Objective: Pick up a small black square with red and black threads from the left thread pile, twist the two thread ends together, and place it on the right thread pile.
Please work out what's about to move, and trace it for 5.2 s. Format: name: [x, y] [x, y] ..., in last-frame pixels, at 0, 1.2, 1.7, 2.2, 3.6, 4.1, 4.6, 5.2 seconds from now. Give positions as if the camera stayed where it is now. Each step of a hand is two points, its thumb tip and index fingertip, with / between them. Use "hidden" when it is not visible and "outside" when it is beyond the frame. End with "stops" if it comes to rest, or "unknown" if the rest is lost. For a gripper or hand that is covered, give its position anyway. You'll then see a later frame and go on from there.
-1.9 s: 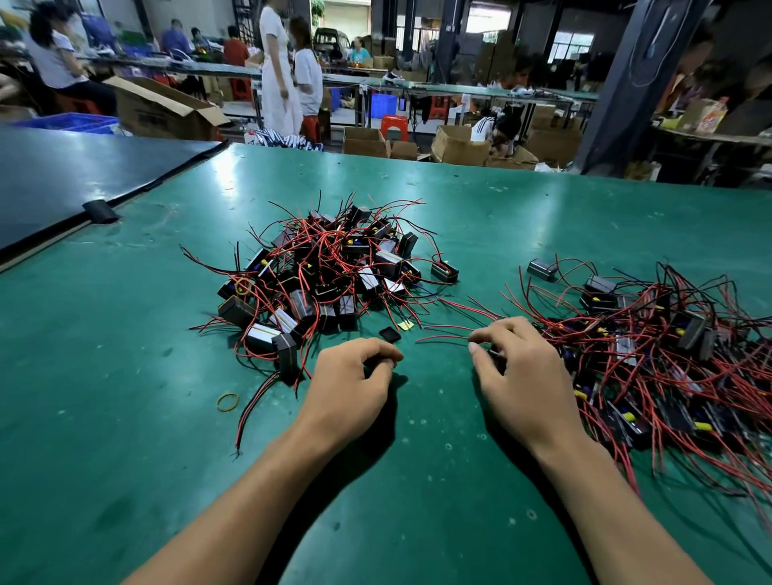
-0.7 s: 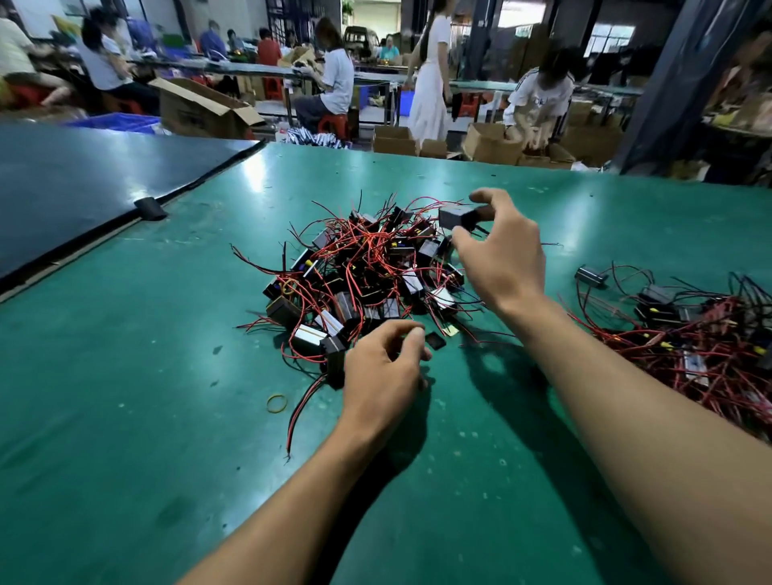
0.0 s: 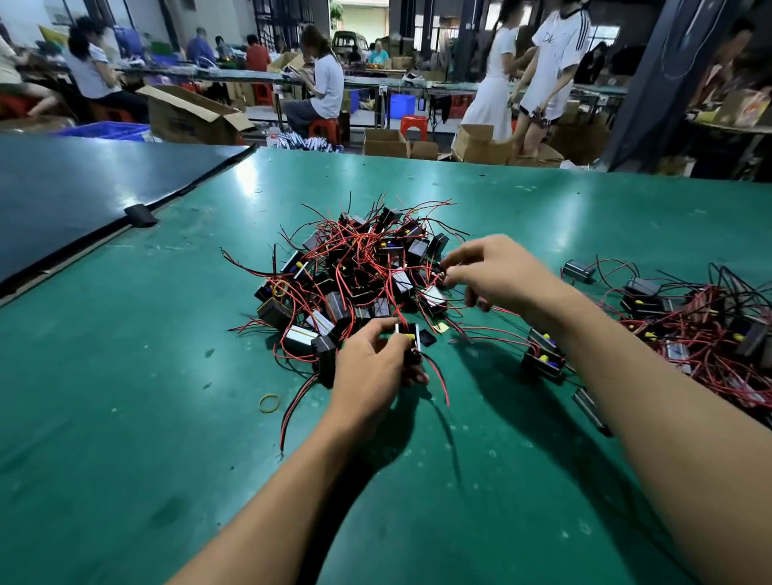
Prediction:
small black module with red and black wires: [409, 343] [438, 403] [427, 399] [434, 395] hidden [423, 414] stops
small black module with red and black wires: [432, 299] [489, 338] [494, 359] [503, 400] hidden [506, 386] hidden hidden
left hand: [403, 338]/[412, 327] [438, 382]/[447, 386] [433, 371]/[436, 367] [425, 367]/[433, 357] [457, 375]/[438, 382] [451, 364]/[450, 358] [467, 372]/[458, 372] [454, 359]/[451, 369]
right hand: [451, 280]/[440, 274] [485, 356]/[484, 334] [506, 373]/[493, 348] [499, 383]/[499, 397] [489, 378]/[492, 372] [490, 357]/[484, 359] [512, 350]/[483, 358] [478, 360]/[483, 375]

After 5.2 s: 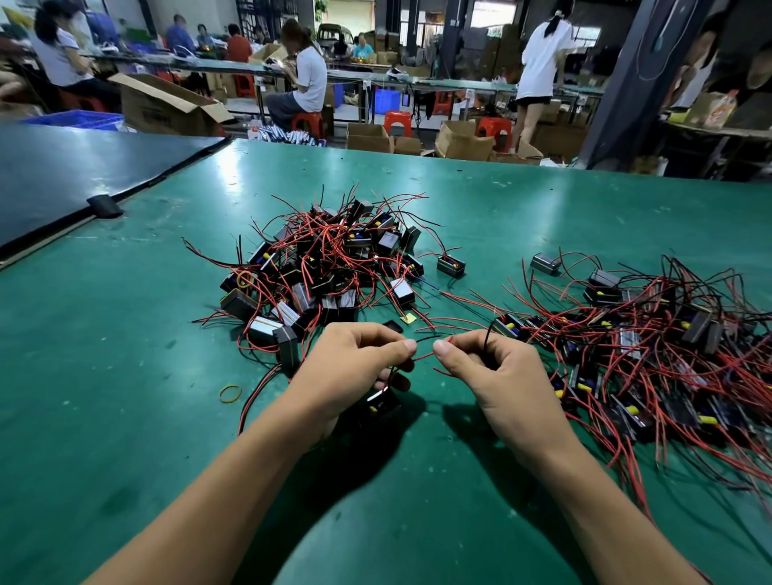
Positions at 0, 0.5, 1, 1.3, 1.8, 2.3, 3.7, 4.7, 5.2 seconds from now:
left hand: [413, 346]/[411, 356] [399, 337]/[399, 349] [410, 334]/[419, 322] [437, 359]/[443, 334] [410, 345]/[430, 323] [423, 334]/[436, 322] [442, 349]/[443, 343] [439, 351]/[442, 345] [437, 353]/[440, 348]
right hand: [434, 345]/[440, 361] [441, 345]/[443, 358] [441, 342]/[443, 356] [448, 331]/[439, 337] [432, 375]/[437, 358] [453, 347]/[444, 341] [445, 341]/[448, 355] [447, 347]/[446, 349] [463, 334]/[457, 342]

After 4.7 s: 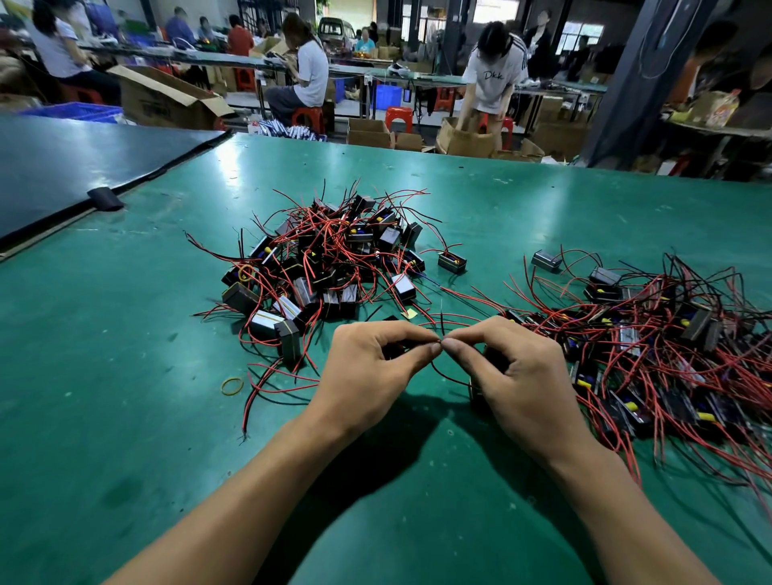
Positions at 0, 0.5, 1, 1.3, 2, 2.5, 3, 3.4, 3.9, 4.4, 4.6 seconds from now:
small black module with red and black wires: [479, 394] [485, 395] [480, 399] [486, 402] [478, 404] [492, 403] [484, 406] stops
left hand: [440, 347]/[443, 341] [438, 348]/[440, 344] [439, 352]/[442, 343] [435, 347]/[438, 340] [434, 349]/[442, 342] [388, 308]/[388, 275] [415, 335]/[424, 332] [421, 337]/[425, 338] [428, 341]/[432, 339] [428, 347]/[432, 350] [428, 349]/[431, 349]
right hand: [447, 343]/[446, 344] [463, 330]/[457, 338] [449, 342]/[453, 361] [462, 337]/[460, 343] [447, 347]/[454, 364] [468, 321]/[459, 336] [444, 359]/[431, 354] [438, 359]/[430, 357] [436, 360]/[431, 364] [441, 356]/[430, 324] [437, 350]/[431, 336]

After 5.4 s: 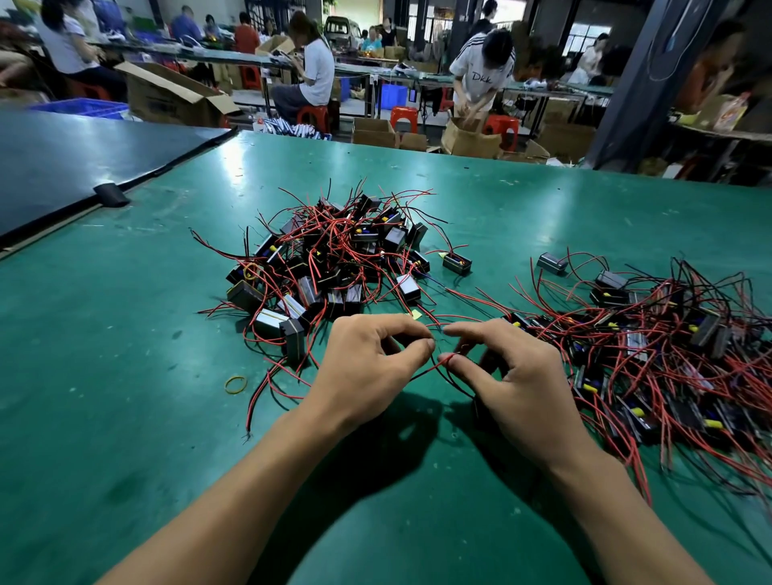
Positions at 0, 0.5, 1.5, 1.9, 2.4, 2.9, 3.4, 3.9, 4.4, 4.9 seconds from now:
small black module with red and black wires: hidden hidden hidden hidden hidden [469, 384] [493, 371] [523, 354] [519, 349] [519, 349]
left hand: [428, 341]/[433, 347] [431, 344]/[437, 346] [432, 342]/[435, 345] [432, 342]/[436, 348] [432, 339]/[432, 330] [433, 373]/[440, 373] [406, 345]/[419, 337] [410, 357]/[423, 355] [404, 348]/[419, 344] [377, 328]/[394, 325]
right hand: [443, 357]/[442, 336] [445, 342]/[450, 336] [447, 351]/[448, 337] [448, 351]/[449, 339] [475, 326]/[469, 335] [481, 318]/[474, 311] [470, 357]/[471, 358] [507, 340]/[504, 343] [427, 326]/[423, 324] [448, 271]/[455, 250]

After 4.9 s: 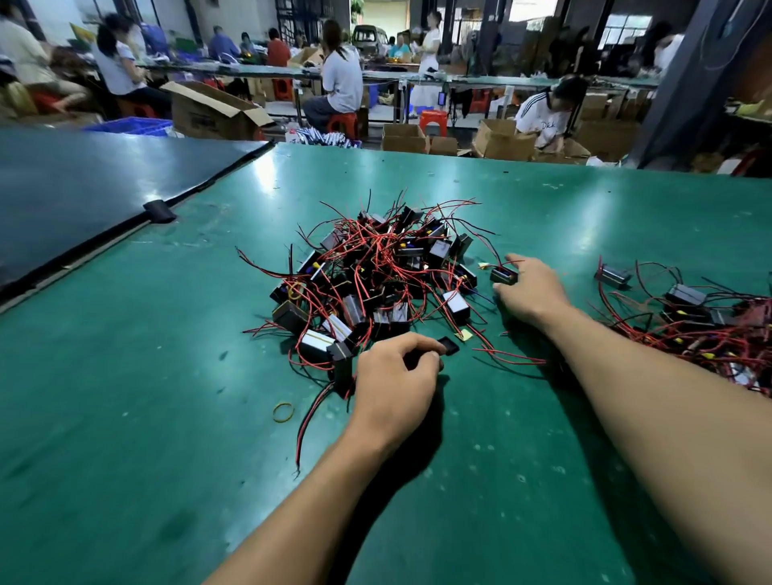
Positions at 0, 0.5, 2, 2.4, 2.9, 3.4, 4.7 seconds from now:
small black module with red and black wires: [504, 275] [501, 240] [434, 347] [449, 365] [452, 369] [454, 372] [481, 454]
small black module with red and black wires: [456, 305] [456, 305] [473, 287] [512, 293] [488, 292] [525, 227] [549, 444]
left hand: [430, 353]/[448, 350] [433, 346]/[445, 347] [440, 339]/[438, 352] [449, 345]/[454, 358] [451, 352]/[444, 337] [453, 356]/[440, 353] [487, 414]/[500, 397]
right hand: [498, 286]/[505, 263] [498, 229]/[501, 239] [490, 282]/[478, 300] [533, 297]/[521, 294] [487, 281]/[483, 292] [527, 226]/[516, 231] [539, 402]/[532, 393]

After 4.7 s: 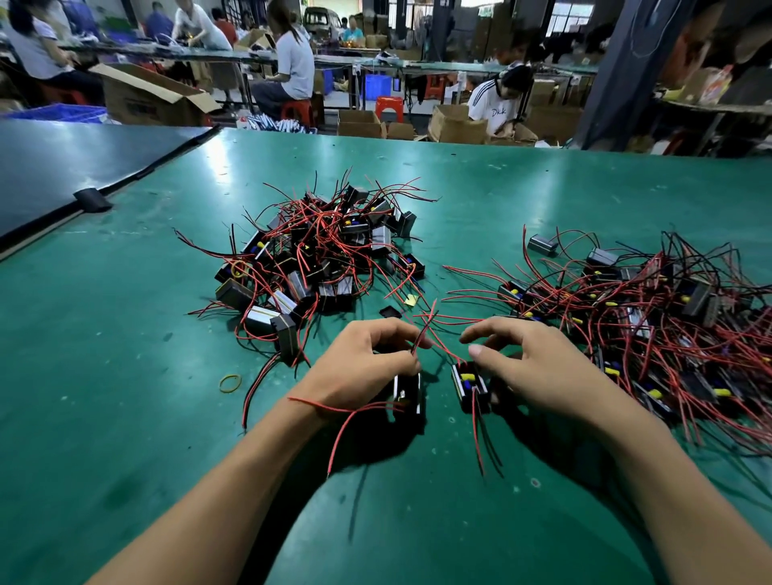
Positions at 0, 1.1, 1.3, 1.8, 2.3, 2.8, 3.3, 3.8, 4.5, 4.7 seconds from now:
small black module with red and black wires: [407, 396] [379, 402] [379, 402] [375, 403] [380, 425] [393, 409] stops
small black module with red and black wires: [472, 386] [465, 384] [473, 415] [480, 402] [465, 406] [469, 412] [468, 411] [467, 417] [454, 417] [455, 416]
left hand: [418, 366]/[431, 350] [420, 354]/[421, 344] [417, 339]/[414, 331] [418, 333]/[420, 334] [435, 345]/[425, 346] [451, 368]/[434, 354] [430, 345]/[438, 341] [431, 342]/[431, 349] stops
right hand: [466, 353]/[458, 345] [424, 404]/[441, 392] [431, 377]/[444, 372] [451, 339]/[447, 341] [436, 343]/[425, 333] [443, 338]/[439, 343] [442, 330]/[443, 336] [445, 327]/[451, 352] [446, 336]/[441, 323] [444, 337]/[443, 329]

